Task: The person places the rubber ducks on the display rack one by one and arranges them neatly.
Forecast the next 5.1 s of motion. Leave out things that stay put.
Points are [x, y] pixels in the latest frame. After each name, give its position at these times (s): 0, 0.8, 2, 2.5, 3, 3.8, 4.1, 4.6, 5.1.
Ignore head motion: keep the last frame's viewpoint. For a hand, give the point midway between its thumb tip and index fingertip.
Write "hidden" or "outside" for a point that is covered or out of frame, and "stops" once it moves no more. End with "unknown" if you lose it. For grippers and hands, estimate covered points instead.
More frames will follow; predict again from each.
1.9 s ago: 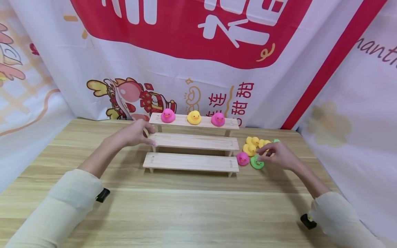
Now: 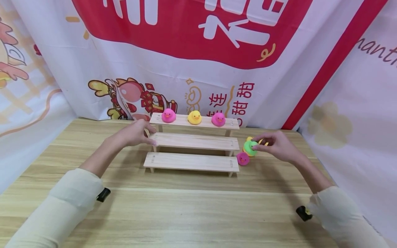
green rubber duck: [251, 147] [235, 144] [210, 141] [196, 141] [186, 140] [179, 139] [176, 138] [171, 137] [167, 137]
right hand: [248, 145] [233, 141] [207, 139] [194, 139] [184, 137] [176, 137] [172, 136] [165, 135] [162, 135]

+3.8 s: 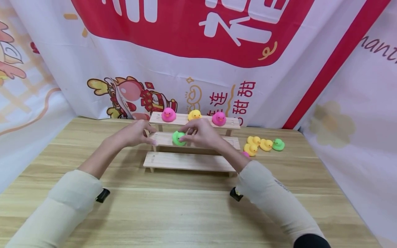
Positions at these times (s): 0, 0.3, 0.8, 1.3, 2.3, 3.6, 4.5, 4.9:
green rubber duck: [179, 138] [176, 138] [171, 137] [167, 136] stops
right hand: [176, 137] [172, 136] [165, 135] [162, 134] [161, 133] [163, 132] [179, 133] [199, 137]

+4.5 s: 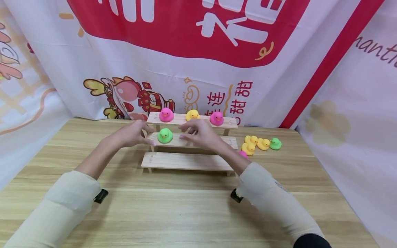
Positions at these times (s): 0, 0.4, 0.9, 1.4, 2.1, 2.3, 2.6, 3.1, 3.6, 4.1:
right hand: [177, 133] [197, 137] [221, 142] [239, 141] [243, 152] [240, 153] [238, 154] [235, 155] [239, 153] [243, 149]

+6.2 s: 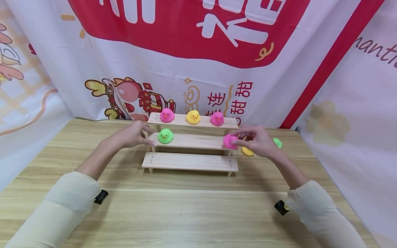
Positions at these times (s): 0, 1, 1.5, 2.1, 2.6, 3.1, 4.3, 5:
pink rubber duck: [230, 141] [216, 142] [209, 142] [201, 142] [197, 141] [193, 140] stops
right hand: [228, 139] [214, 141] [206, 141] [198, 139] [193, 139] [190, 138] stops

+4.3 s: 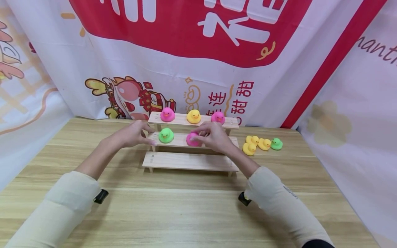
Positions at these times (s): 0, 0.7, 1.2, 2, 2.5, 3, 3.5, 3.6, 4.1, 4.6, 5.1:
yellow rubber duck: [249, 149] [249, 149] [249, 149] [249, 149] [249, 149] [249, 149] [249, 149] [249, 149] [249, 149] [251, 146] [252, 140]
right hand: [188, 136] [188, 136] [192, 135] [221, 138] [239, 138] [246, 139] [250, 143] [250, 144] [249, 146] [249, 145] [250, 140]

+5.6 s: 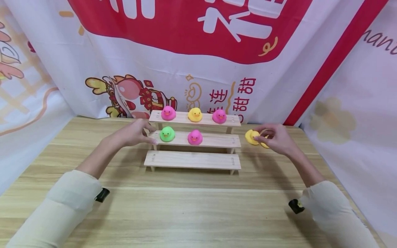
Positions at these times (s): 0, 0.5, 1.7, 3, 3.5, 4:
yellow rubber duck: [252, 137] [248, 137] [229, 138] [221, 138] stops
right hand: [250, 135] [246, 135] [229, 136] [219, 136] stops

